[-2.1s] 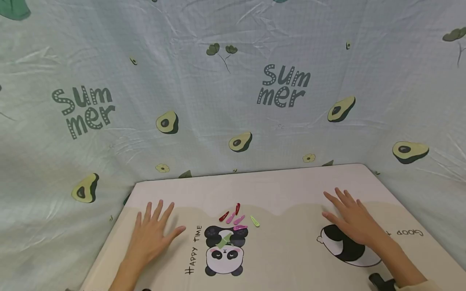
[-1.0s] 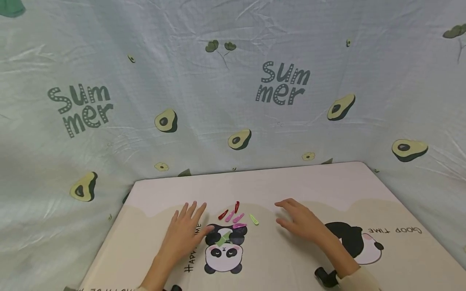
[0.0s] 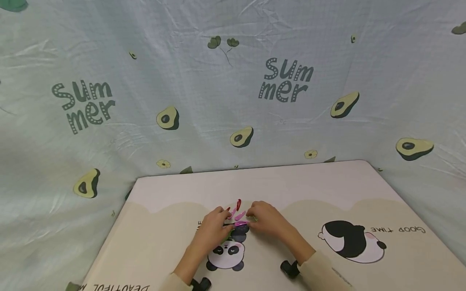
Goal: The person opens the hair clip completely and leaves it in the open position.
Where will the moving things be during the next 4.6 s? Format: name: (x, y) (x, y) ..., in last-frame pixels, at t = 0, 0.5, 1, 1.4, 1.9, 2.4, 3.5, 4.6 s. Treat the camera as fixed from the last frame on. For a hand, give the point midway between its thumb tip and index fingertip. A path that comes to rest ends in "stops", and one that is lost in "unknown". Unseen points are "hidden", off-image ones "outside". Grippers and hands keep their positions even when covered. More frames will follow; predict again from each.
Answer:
magenta snap hair clip: (240, 223) (240, 223) (241, 223) (241, 223) (241, 222) (245, 210) (257, 203) (259, 203)
left hand: (230, 222) (233, 224) (234, 222) (234, 223) (233, 220) (237, 212) (246, 204) (249, 203)
right hand: (244, 221) (242, 221) (242, 222) (244, 222) (244, 219) (251, 209) (261, 205) (264, 205)

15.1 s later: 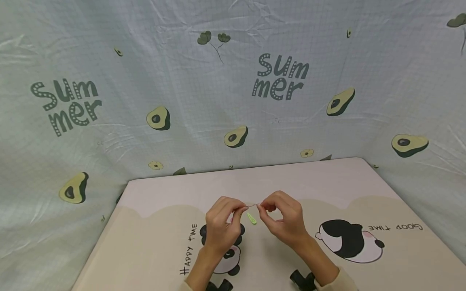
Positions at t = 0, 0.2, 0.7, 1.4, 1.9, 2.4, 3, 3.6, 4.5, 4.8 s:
magenta snap hair clip: (253, 205) (251, 205) (252, 203) (253, 202) (253, 200) (266, 194) (281, 194) (283, 198) stops
left hand: (242, 205) (241, 205) (243, 204) (242, 204) (242, 202) (256, 196) (272, 194) (276, 198) (273, 196) (265, 188)
right hand: (256, 207) (256, 208) (257, 207) (258, 207) (258, 204) (273, 198) (285, 198) (289, 201) (288, 196) (282, 190)

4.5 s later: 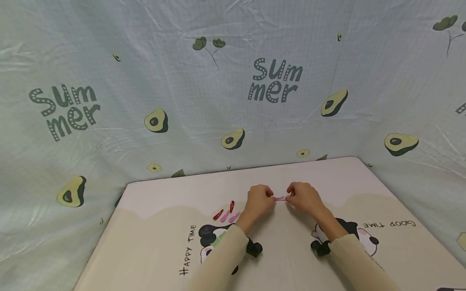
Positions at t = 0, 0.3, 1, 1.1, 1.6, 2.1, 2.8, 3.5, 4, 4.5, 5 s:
light green snap hair clip: (249, 219) (249, 219) (249, 219) (249, 219) (249, 219) (249, 217) (250, 215) (250, 207) stops
left hand: (270, 196) (262, 189) (240, 197) (240, 201) (239, 209) (243, 214) (242, 213) (241, 205) stops
right hand: (284, 196) (279, 190) (260, 203) (257, 207) (250, 219) (251, 222) (252, 219) (253, 210) stops

